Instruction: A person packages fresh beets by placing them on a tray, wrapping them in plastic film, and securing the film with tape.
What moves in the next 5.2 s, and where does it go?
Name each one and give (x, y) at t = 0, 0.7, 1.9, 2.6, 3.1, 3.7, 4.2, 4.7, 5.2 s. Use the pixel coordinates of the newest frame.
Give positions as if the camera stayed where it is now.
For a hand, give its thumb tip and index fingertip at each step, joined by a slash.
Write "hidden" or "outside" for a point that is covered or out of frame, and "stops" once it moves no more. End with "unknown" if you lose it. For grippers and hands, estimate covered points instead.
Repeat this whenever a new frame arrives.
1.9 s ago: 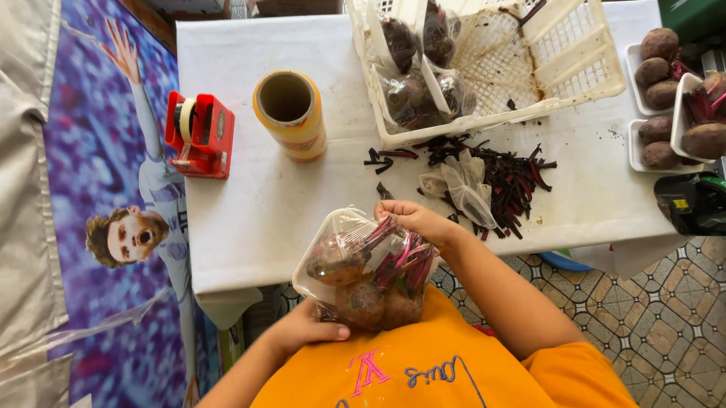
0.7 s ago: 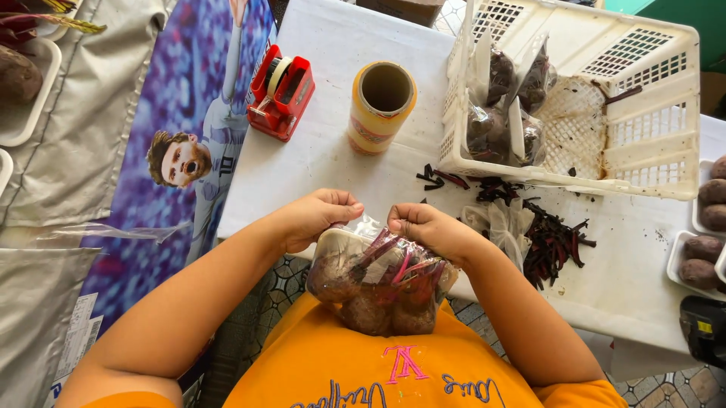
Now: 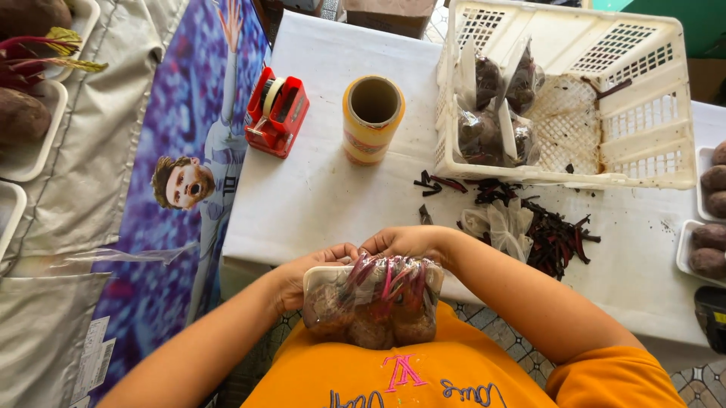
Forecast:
left hand: (354, 269)/(358, 263) (348, 289)/(373, 250) (353, 268)/(379, 256) (359, 268)/(383, 260) (375, 265)/(384, 265) (375, 272)/(385, 276) (380, 265)/(386, 266) (368, 248)/(377, 253) (337, 243)/(363, 256)
right hand: (362, 266)/(364, 273) (369, 273)/(363, 277) (418, 233)/(419, 233) (406, 227)/(419, 216) (403, 271)/(404, 269) (416, 274)/(412, 270) (449, 262)/(420, 261) (435, 249)/(404, 255) (435, 245)/(405, 251)

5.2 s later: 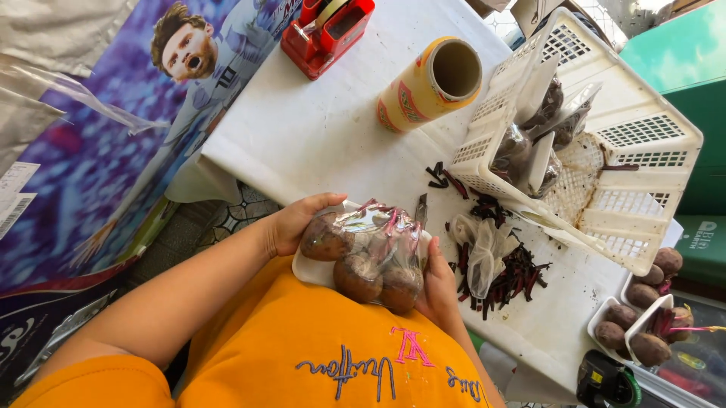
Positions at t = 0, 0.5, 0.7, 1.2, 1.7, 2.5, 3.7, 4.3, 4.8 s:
film-wrapped white tray of beets: (363, 254) (368, 247) (378, 235) (365, 217) (408, 175) (358, 219) (366, 224) (362, 222) (363, 229)
left hand: (345, 196)/(361, 219) (349, 184)/(358, 206) (356, 188)/(375, 204) (330, 160)/(353, 185) (340, 178)/(383, 173) (372, 186)/(380, 168) (375, 203)/(382, 187) (379, 180)/(383, 166) (394, 161)/(388, 167)
right hand: (437, 239)/(405, 232) (447, 236)/(418, 229) (460, 238)/(432, 219) (449, 212)/(406, 202) (465, 178)/(431, 159) (411, 160)/(374, 169) (439, 178)/(426, 192) (400, 171)/(387, 186) (397, 175)/(386, 188)

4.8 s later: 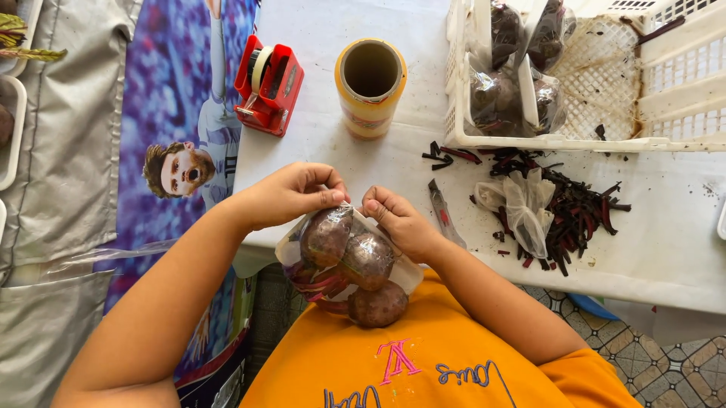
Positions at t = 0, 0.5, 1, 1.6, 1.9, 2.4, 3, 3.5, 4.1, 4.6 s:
film-wrapped white tray of beets: (349, 264) (346, 271) (345, 273) (345, 276) (340, 282) (333, 282) (338, 278) (343, 274) (342, 276) (346, 281)
left hand: (345, 193)/(347, 198) (334, 213)/(340, 216) (337, 207)/(330, 218) (343, 205)/(331, 214) (327, 231)/(320, 236) (314, 234)/(319, 226) (289, 206)/(324, 229) (302, 198)/(337, 228) (302, 199)/(336, 228) (301, 205)/(335, 235)
right hand: (361, 199)/(358, 215) (365, 200)/(361, 211) (360, 204)/(356, 216) (351, 214)/(352, 226) (330, 236)/(337, 245) (322, 242)/(325, 252) (352, 237)/(337, 240) (380, 250)/(379, 249) (384, 215)/(386, 225) (360, 255)/(368, 265)

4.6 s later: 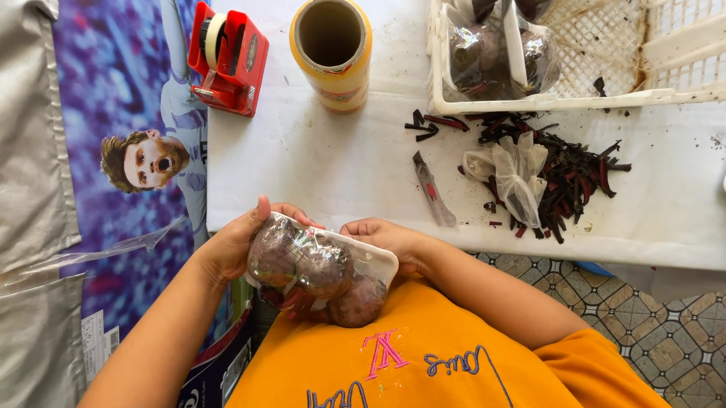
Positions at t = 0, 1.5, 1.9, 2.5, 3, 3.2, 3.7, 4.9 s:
film-wrapped white tray of beets: (322, 270) (327, 263) (325, 252) (343, 214) (343, 224) (348, 186) (348, 182) (338, 178)
left hand: (266, 193)/(308, 222) (287, 178)/(326, 219) (292, 170)/(328, 202) (306, 177)/(333, 191) (315, 205)/(336, 210) (315, 211)/(340, 212) (325, 213)/(348, 211) (240, 113)/(211, 92)
right hand: (337, 241)/(346, 251) (348, 227)/(349, 238) (346, 228)/(345, 218) (427, 192)/(372, 162) (372, 265)/(355, 204) (374, 176)/(370, 153) (366, 145)/(383, 140) (228, 99)/(237, 94)

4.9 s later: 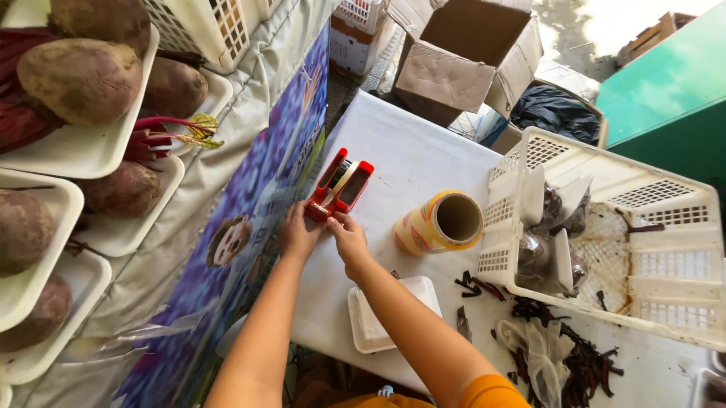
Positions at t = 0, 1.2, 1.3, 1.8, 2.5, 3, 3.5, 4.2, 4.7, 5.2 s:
strip of clear tape: hidden (334, 268) (338, 268) (335, 282) (376, 315) (377, 328) (371, 340) (371, 315) stops
left hand: (328, 226)/(312, 202) (341, 234)/(339, 235) (342, 235)/(339, 238) (341, 247)/(340, 249) (366, 278)/(363, 281) (373, 286)/(368, 285) (364, 295)/(364, 294) (364, 275)/(362, 275) (368, 270)/(366, 270) (367, 277)/(364, 277)
right hand: (330, 215)/(333, 211) (327, 302)/(326, 302) (331, 301)/(330, 300) (331, 313)/(333, 310) (386, 350)/(386, 345) (387, 368)/(404, 350) (377, 385)/(390, 374) (385, 354)/(402, 350) stops

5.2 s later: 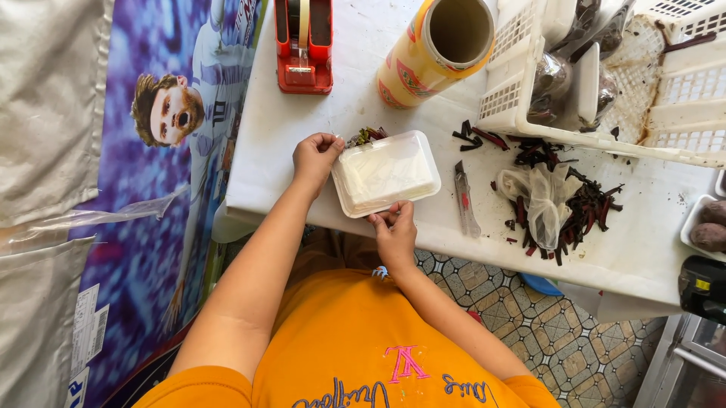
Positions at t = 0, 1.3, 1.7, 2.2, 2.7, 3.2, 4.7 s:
film-wrapped white tray of beets: (386, 173) (383, 174) (372, 175) (380, 181) (385, 192) (395, 196) (407, 196)
left hand: (344, 142)/(341, 144) (336, 140)/(341, 147) (352, 152)/(345, 142) (350, 150)/(354, 152) (366, 159)/(366, 160) (376, 169)/(374, 175) (400, 182)/(398, 179)
right hand: (374, 216)/(390, 211) (373, 221)/(367, 199) (384, 139)/(382, 128) (384, 148)/(376, 134) (387, 167)/(382, 157) (390, 173)/(384, 169) (411, 168)/(412, 171)

